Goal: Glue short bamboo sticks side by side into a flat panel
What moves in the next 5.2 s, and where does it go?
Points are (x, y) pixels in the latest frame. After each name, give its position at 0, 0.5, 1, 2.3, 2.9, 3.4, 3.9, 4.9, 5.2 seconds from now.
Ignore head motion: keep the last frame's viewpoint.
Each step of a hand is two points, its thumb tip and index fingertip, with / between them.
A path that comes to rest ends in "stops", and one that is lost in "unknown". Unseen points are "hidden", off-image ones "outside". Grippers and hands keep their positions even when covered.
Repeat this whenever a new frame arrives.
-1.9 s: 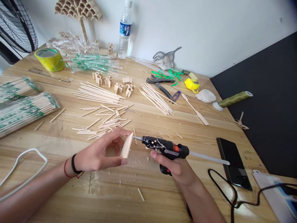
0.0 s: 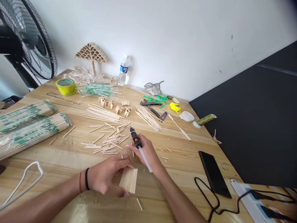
black hot glue gun: (136, 139) (126, 136) (134, 134) (157, 166) (156, 166) (156, 166) (160, 154) (153, 146) (153, 146)
flat panel of glued bamboo sticks: (129, 180) (132, 185) (131, 170) (124, 169) (125, 168) (125, 168) (125, 168) (121, 170) (120, 171)
short bamboo stick: hidden hidden (133, 151) (133, 170) (133, 169) (133, 168) (133, 168) (128, 171) (127, 171)
left hand: (128, 199)/(135, 172) (129, 212)/(138, 182) (128, 189)/(137, 164) (129, 171)/(136, 152) (129, 171)/(136, 151) (129, 171)/(136, 152) (129, 172)/(135, 153) (130, 174)/(136, 159) (130, 174)/(136, 159)
right hand: (128, 145)/(135, 145) (120, 145)/(126, 140) (126, 142)/(131, 137) (135, 173)/(137, 152) (135, 173)/(138, 151) (136, 173)/(138, 151) (147, 156)/(151, 152) (137, 176)/(137, 158) (135, 177)/(137, 161)

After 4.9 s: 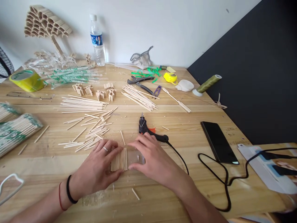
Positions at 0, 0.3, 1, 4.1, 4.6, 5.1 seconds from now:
flat panel of glued bamboo sticks: (119, 160) (120, 160) (157, 191) (148, 188) stops
short bamboo stick: (126, 159) (126, 159) (164, 190) (156, 188) stops
left hand: (121, 167)/(125, 150) (121, 167)/(125, 150) (157, 201)/(162, 180) unknown
right hand: (129, 167)/(127, 148) (128, 168)/(127, 151) (166, 196)/(163, 180) unknown

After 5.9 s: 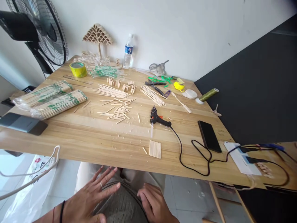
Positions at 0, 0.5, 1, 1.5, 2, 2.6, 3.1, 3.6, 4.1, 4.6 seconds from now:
left hand: outside/(119, 185) (126, 199)/(135, 174) (135, 165)/(143, 149) (154, 157)/(165, 145) (156, 152)/(166, 143) (158, 152)/(166, 143) (159, 151)/(167, 143) (159, 153)/(166, 143) (157, 154)/(165, 143) (156, 155)/(163, 142)
right hand: (143, 193)/(138, 197) (119, 182)/(115, 183) (142, 144)/(131, 147) (165, 161)/(161, 145) (166, 162)/(160, 145) (164, 159)/(159, 142) (165, 157)/(160, 141) (165, 157)/(159, 143) (164, 159)/(159, 145) (165, 162)/(159, 146)

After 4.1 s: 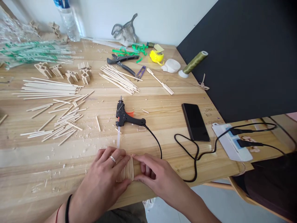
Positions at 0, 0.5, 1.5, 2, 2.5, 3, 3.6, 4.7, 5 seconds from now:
black hot glue gun: (125, 116) (125, 116) (125, 116) (127, 112) (143, 100) (140, 99) (145, 111) (145, 128) (145, 132)
flat panel of glued bamboo sticks: (126, 169) (126, 168) (123, 172) (123, 166) (128, 173) (120, 172) (82, 136) (98, 125) (99, 128)
left hand: (126, 174)/(133, 158) (124, 176)/(130, 159) (118, 180)/(127, 165) (134, 186)/(136, 174) (126, 179)/(138, 163) (121, 176)/(126, 165) (64, 130)/(87, 117) (102, 137)/(102, 113) (104, 139)/(104, 115)
right hand: (137, 177)/(129, 158) (137, 181)/(129, 158) (146, 128)/(144, 135) (129, 118)/(127, 111) (137, 108)/(135, 107) (136, 109)/(134, 111) (136, 114)/(135, 122) unknown

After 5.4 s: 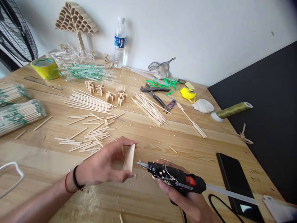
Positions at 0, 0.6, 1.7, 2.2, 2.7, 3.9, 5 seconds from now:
black hot glue gun: (175, 178) (176, 180) (188, 175) (187, 175) (193, 177) (189, 180) (192, 181)
flat panel of glued bamboo sticks: (129, 158) (133, 164) (139, 178) (139, 174) (137, 154) (141, 154) (141, 154)
left hand: (133, 176)/(138, 147) (129, 169)/(136, 149) (129, 181)/(145, 170) (129, 182)/(142, 166) (135, 166)/(136, 150) stops
right hand: (161, 182)/(157, 167) (161, 181)/(160, 165) (168, 172)/(163, 173) (168, 170)/(166, 176) (177, 177)/(168, 180) (173, 183)/(162, 168) (173, 181)/(164, 174)

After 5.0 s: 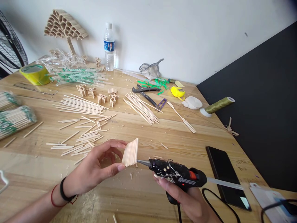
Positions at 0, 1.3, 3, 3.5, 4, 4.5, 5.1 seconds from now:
black hot glue gun: (176, 174) (175, 170) hidden hidden (176, 166) stops
left hand: (125, 163)/(128, 149) (125, 166)/(129, 153) (125, 167)/(130, 154) (125, 167)/(130, 154) (126, 168)/(130, 154) stops
right hand: (160, 176)/(154, 171) (160, 170)/(160, 179) unknown

